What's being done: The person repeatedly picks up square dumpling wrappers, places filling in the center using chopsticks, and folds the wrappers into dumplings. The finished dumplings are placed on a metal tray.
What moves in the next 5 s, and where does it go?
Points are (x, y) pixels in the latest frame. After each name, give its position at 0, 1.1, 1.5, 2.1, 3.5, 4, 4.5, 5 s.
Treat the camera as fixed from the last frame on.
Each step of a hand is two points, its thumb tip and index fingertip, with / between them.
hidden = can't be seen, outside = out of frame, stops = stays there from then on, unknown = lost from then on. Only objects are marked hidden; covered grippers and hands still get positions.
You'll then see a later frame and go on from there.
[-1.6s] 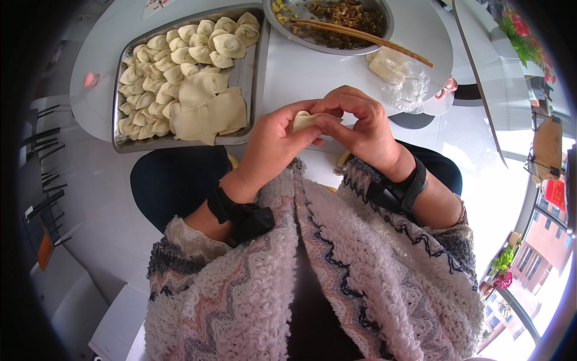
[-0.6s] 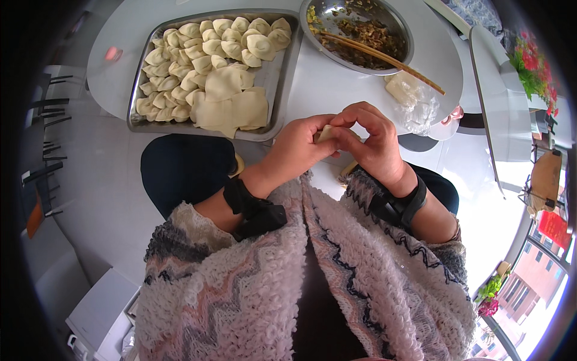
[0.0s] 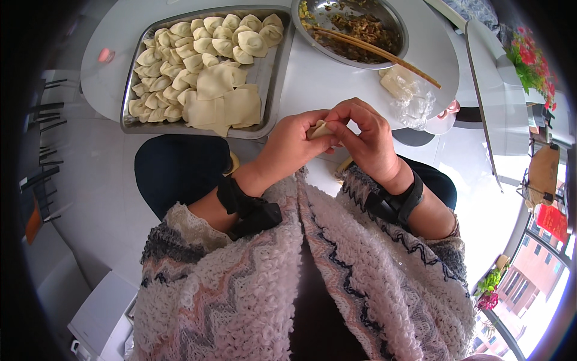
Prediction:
pale dumpling: (320, 130) (321, 134) (326, 120) (320, 115) (322, 124) (324, 126) (321, 131) (329, 115)
left hand: (336, 137)/(340, 124) (334, 144)/(335, 132) (329, 123)/(335, 105) (323, 116)/(330, 102) (331, 129)/(336, 112) (331, 131)/(336, 112) (337, 138)/(341, 120) (331, 125)/(334, 109)
right hand: (334, 124)/(331, 119) (332, 125)/(328, 120) (358, 97)/(347, 95) (345, 113)/(341, 113) (336, 120)/(336, 115) (336, 119)/(334, 115) (330, 125)/(331, 122) (344, 104)/(339, 98)

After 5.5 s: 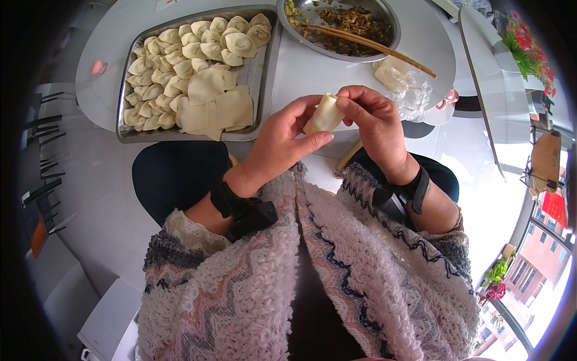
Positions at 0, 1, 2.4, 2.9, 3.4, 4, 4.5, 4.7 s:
left hand: (328, 131)/(327, 111) (303, 108)/(302, 104) (311, 121)/(321, 114) (314, 120)/(318, 108) (313, 118)/(307, 116) (287, 91)/(329, 95) (274, 82)/(327, 96) (276, 84)/(328, 98)
right hand: (341, 101)/(334, 100) (339, 101)/(332, 96) (333, 116)/(329, 106) (330, 121)/(324, 112) (326, 123)/(326, 111) (335, 112)/(334, 106) stops

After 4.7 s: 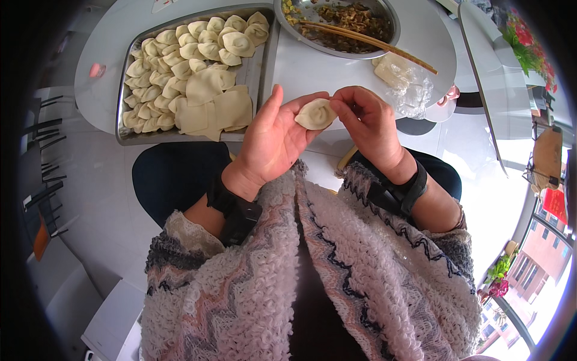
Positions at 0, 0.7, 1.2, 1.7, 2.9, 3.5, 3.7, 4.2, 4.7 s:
pale dumpling: (316, 115) (319, 123) (318, 129) (318, 125) (323, 131) (326, 135) (317, 115) (316, 104) (317, 108)
left hand: (274, 83)/(327, 96) (283, 86)/(333, 101) (288, 87)/(336, 103) (284, 89)/(330, 98) (287, 92)/(328, 96) (292, 94)/(333, 99) (281, 87)/(327, 91) (272, 83)/(322, 88) (274, 83)/(334, 96)
right hand: (335, 106)/(334, 100) (333, 113)/(330, 106) (327, 120)/(323, 111) (327, 119)/(320, 108) (319, 129)/(313, 122) (322, 128)/(316, 122) (334, 105)/(328, 93) (336, 99)/(335, 100) (327, 124)/(320, 104)

